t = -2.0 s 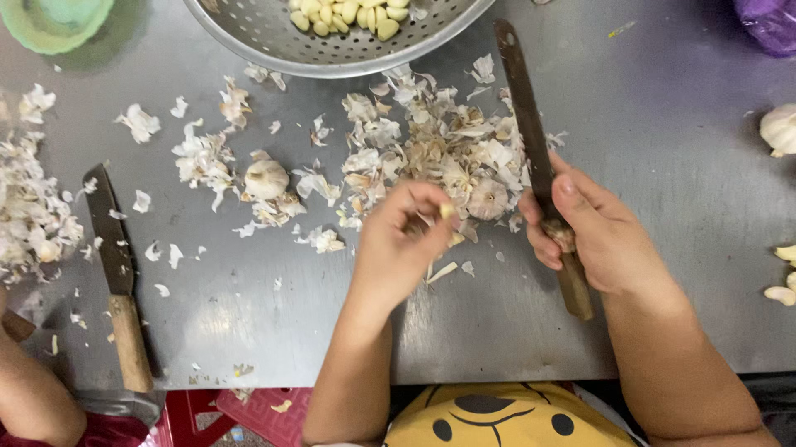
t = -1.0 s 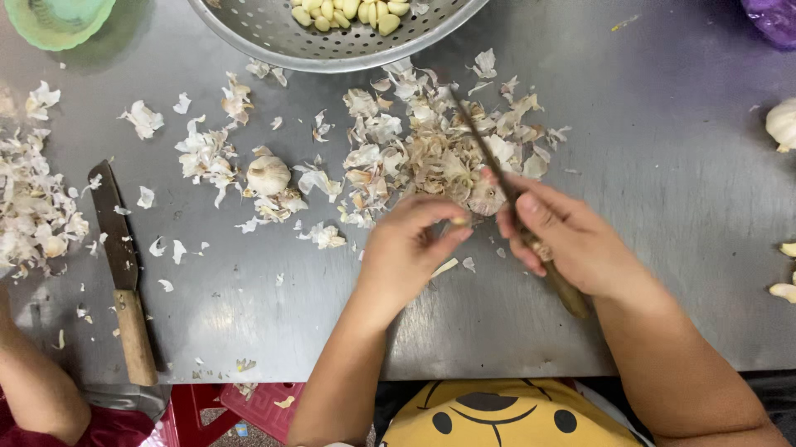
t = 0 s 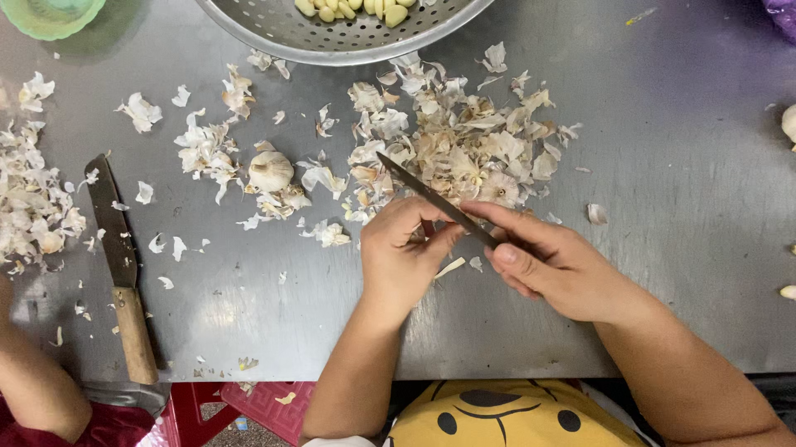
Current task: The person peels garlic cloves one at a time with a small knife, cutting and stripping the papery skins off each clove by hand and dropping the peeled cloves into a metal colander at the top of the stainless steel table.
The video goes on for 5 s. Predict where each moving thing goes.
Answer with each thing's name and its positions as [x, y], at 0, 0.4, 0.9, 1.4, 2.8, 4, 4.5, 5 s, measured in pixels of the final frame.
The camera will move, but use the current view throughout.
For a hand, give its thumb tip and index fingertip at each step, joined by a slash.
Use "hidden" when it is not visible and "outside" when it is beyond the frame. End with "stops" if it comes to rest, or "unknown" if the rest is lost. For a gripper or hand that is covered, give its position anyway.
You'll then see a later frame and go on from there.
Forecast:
long knife with wooden handle: [479, 232] [490, 204] [492, 228] [483, 236] [502, 227] [497, 220] [496, 215] [494, 223]
garlic clove: [420, 212] [400, 209] [450, 213] [449, 222] [463, 223] [465, 208] stops
left hand: [462, 222]/[456, 210] [396, 195]/[387, 156] [462, 230]/[451, 190] [467, 240]/[436, 215] [466, 230]/[456, 212] [451, 209]/[457, 197] [471, 219]/[458, 190] [462, 214]/[458, 188]
right hand: [500, 252]/[466, 206] [506, 217]/[495, 160] [505, 250]/[476, 191] [510, 257]/[474, 206] [533, 232]/[495, 265] [525, 230]/[478, 207] [511, 234]/[481, 195] [512, 245]/[479, 196]

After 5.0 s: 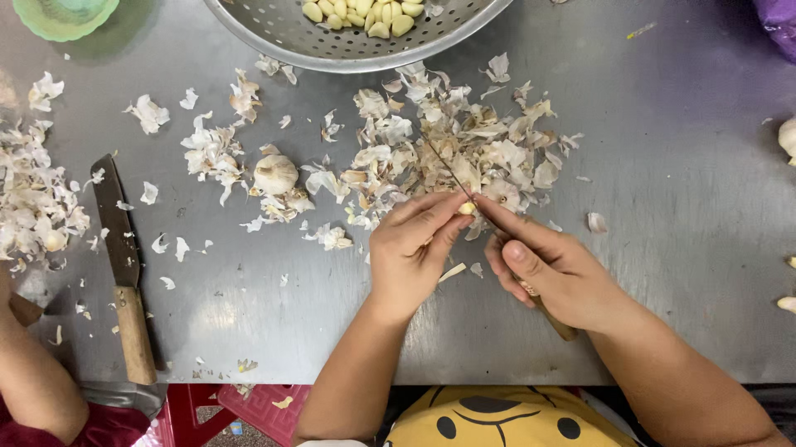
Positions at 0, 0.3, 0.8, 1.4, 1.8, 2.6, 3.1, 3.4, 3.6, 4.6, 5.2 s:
long knife with wooden handle: [495, 230] [505, 218] [509, 213] [509, 212] [493, 233] [517, 208] [483, 245] [491, 237] [494, 232] [485, 231] [492, 228]
garlic clove: [466, 209] [464, 208] [474, 210] [456, 215] [459, 218] [450, 211] [466, 220] [463, 225] [461, 222] [464, 208] [460, 204]
left hand: [463, 220]/[460, 194] [463, 217]/[464, 192] [462, 217]/[456, 198] [463, 225]/[454, 203] [460, 229]/[454, 209] [449, 221]/[452, 194] [456, 233]/[452, 215] [458, 236]/[456, 214] [456, 232]/[453, 213] [453, 221]/[459, 196] [455, 218]/[461, 190]
right hand: [512, 252]/[480, 203] [537, 224]/[493, 232] [537, 219]/[487, 208] [527, 232]/[507, 176] [521, 241]/[478, 254] [537, 207]/[504, 248] [505, 261]/[474, 211] [520, 252]/[469, 218] [524, 245]/[472, 228] [503, 250]/[477, 203] [502, 245]/[475, 203]

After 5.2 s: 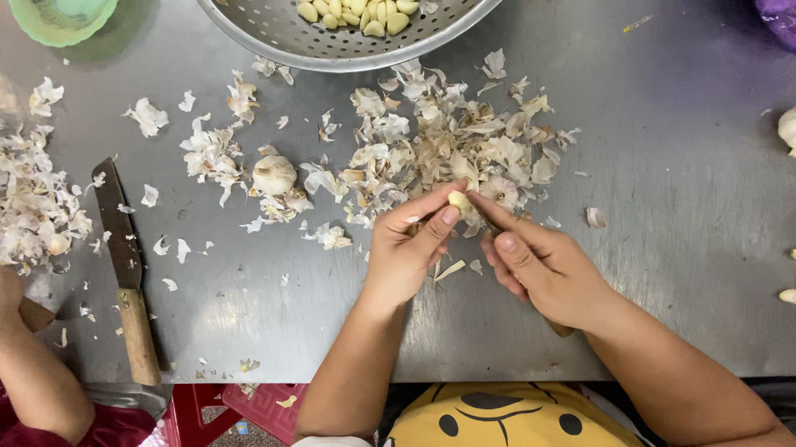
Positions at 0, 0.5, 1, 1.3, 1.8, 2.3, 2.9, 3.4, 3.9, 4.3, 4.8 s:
long knife with wooden handle: [491, 225] [490, 224] [520, 195] [535, 183] [512, 195] [504, 212] [482, 230] [491, 232] [501, 204] [491, 233] [480, 226]
garlic clove: [459, 201] [461, 202] [453, 202] [419, 102] hidden hidden hidden hidden hidden hidden hidden
plump garlic clove: hidden hidden [409, 227] [374, 140] [426, 172] [461, 191] [473, 203] [446, 222] [463, 205] [457, 210] [458, 219]
slender garlic clove: hidden hidden hidden hidden hidden hidden hidden hidden [437, 213] [427, 227] [428, 234]
left hand: [454, 215]/[460, 187] [456, 213]/[458, 188] [444, 210]/[445, 177] [419, 127]/[407, 100] [435, 181]/[433, 148] [467, 218]/[461, 165] [469, 228]/[469, 186] [441, 221]/[449, 202] [466, 224]/[464, 200] [462, 219]/[452, 200] [461, 225]/[447, 213]
right hand: [502, 241]/[474, 200] [500, 241]/[474, 198] [539, 201]/[496, 176] [557, 185]/[517, 161] [523, 204]/[502, 155] [518, 223]/[487, 184] [501, 253]/[484, 185] [504, 244]/[475, 206] [527, 230]/[500, 182] [502, 244]/[471, 199] [491, 247]/[473, 200]

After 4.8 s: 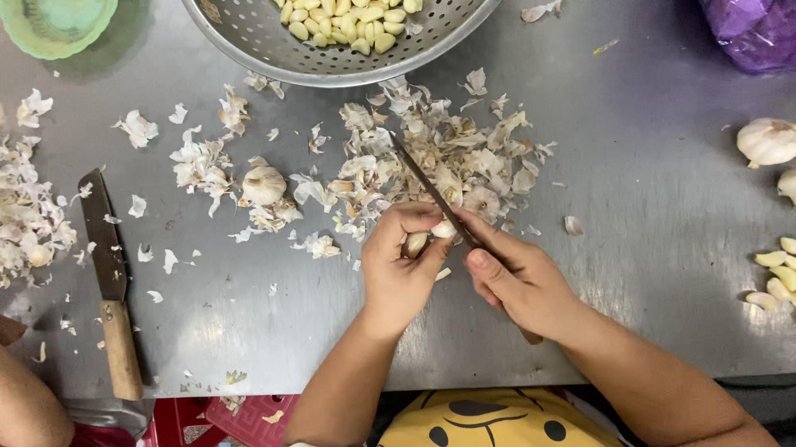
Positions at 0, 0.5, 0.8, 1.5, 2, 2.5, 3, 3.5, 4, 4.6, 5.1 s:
long knife with wooden handle: [465, 235] [464, 231] [515, 218] [460, 252] [474, 252] [475, 243] [528, 203] [491, 226] [512, 223] [539, 178] [471, 240]
plump garlic clove: [444, 228] [438, 212] [428, 216] hidden hidden [448, 236] [431, 213] [459, 223] [486, 208] [443, 215] [437, 219]
slender garlic clove: [415, 243] [425, 230] [406, 231] [406, 236] [407, 240] [406, 237] [405, 234] [427, 239] hidden hidden hidden
left hand: [447, 235]/[433, 222] [450, 223]/[449, 190] [445, 226]/[416, 196] [438, 238]/[437, 217] [445, 233]/[432, 214] [451, 237]/[438, 227] [434, 228]/[418, 206] [459, 238]/[448, 219] [442, 217]/[460, 201] [445, 233]/[445, 195] [442, 224]/[434, 217]
right hand: [476, 255]/[459, 210] [470, 257]/[458, 208] [509, 228]/[505, 169] [469, 272]/[459, 213] [483, 277]/[473, 206] [486, 261]/[463, 214] [537, 212]/[513, 165] [512, 226]/[481, 261] [515, 219]/[484, 188] [555, 193]/[525, 158] [487, 258]/[465, 210]

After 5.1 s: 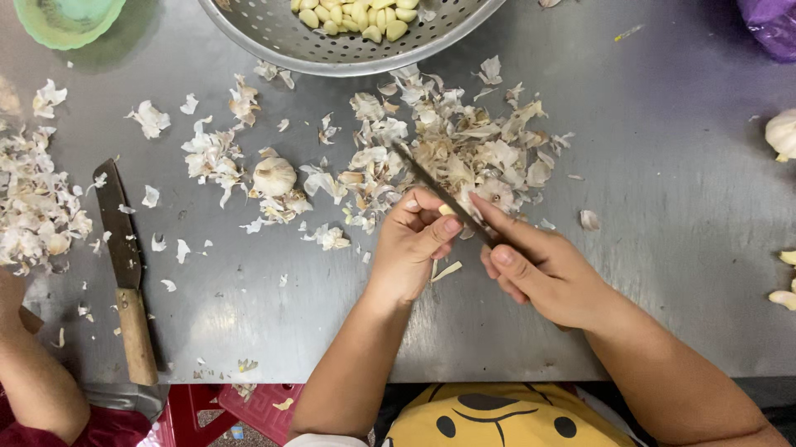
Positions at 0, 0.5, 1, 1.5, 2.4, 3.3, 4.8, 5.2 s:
long knife with wooden handle: [483, 233] [528, 213] [488, 229] [503, 216] [480, 239] [526, 194] [496, 237] [497, 236]
plump garlic clove: [448, 211] [460, 219] [459, 217] [459, 216] [458, 209] [374, 62] hidden hidden
slender garlic clove: hidden hidden [416, 229] hidden hidden hidden [461, 217] [465, 217]
left hand: [453, 217]/[445, 210] [449, 223]/[458, 205] [456, 232]/[448, 210] [451, 225]/[454, 199] [442, 217]/[448, 200] [374, 80]/[353, 42] [463, 228]/[454, 207] [466, 226]/[456, 207]
right hand: [499, 252]/[477, 202] [540, 221]/[513, 175] [506, 246]/[476, 209] [523, 221]/[478, 199] [494, 255]/[472, 201] [545, 188]/[508, 213] [519, 242]/[469, 219] [518, 242]/[474, 216]

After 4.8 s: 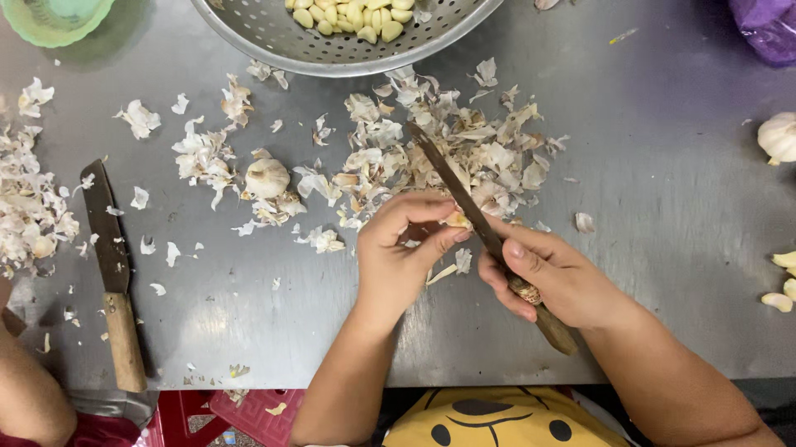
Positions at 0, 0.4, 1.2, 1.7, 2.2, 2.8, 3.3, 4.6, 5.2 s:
long knife with wooden handle: [491, 240] [492, 238] [481, 236] [492, 229] [524, 222] [496, 228] [508, 229] [497, 218] [496, 236]
slender garlic clove: [456, 220] [460, 219] [454, 211] [458, 219] [448, 215] [451, 211] [441, 208] [438, 208] [451, 223]
left hand: [458, 230]/[450, 209] [461, 228]/[452, 209] [447, 227]/[448, 205] [438, 223]/[452, 199] [453, 230]/[430, 171] [454, 222]/[391, 153] [444, 220]/[399, 152] [429, 219]/[433, 193] [445, 226]/[443, 208]
right hand: [515, 245]/[465, 221] [514, 245]/[469, 219] [495, 256]/[467, 207] [517, 243]/[478, 209] [513, 233]/[508, 168] [511, 239]/[471, 196] [501, 247]/[479, 193] [515, 228]/[482, 190] [509, 248]/[472, 210]

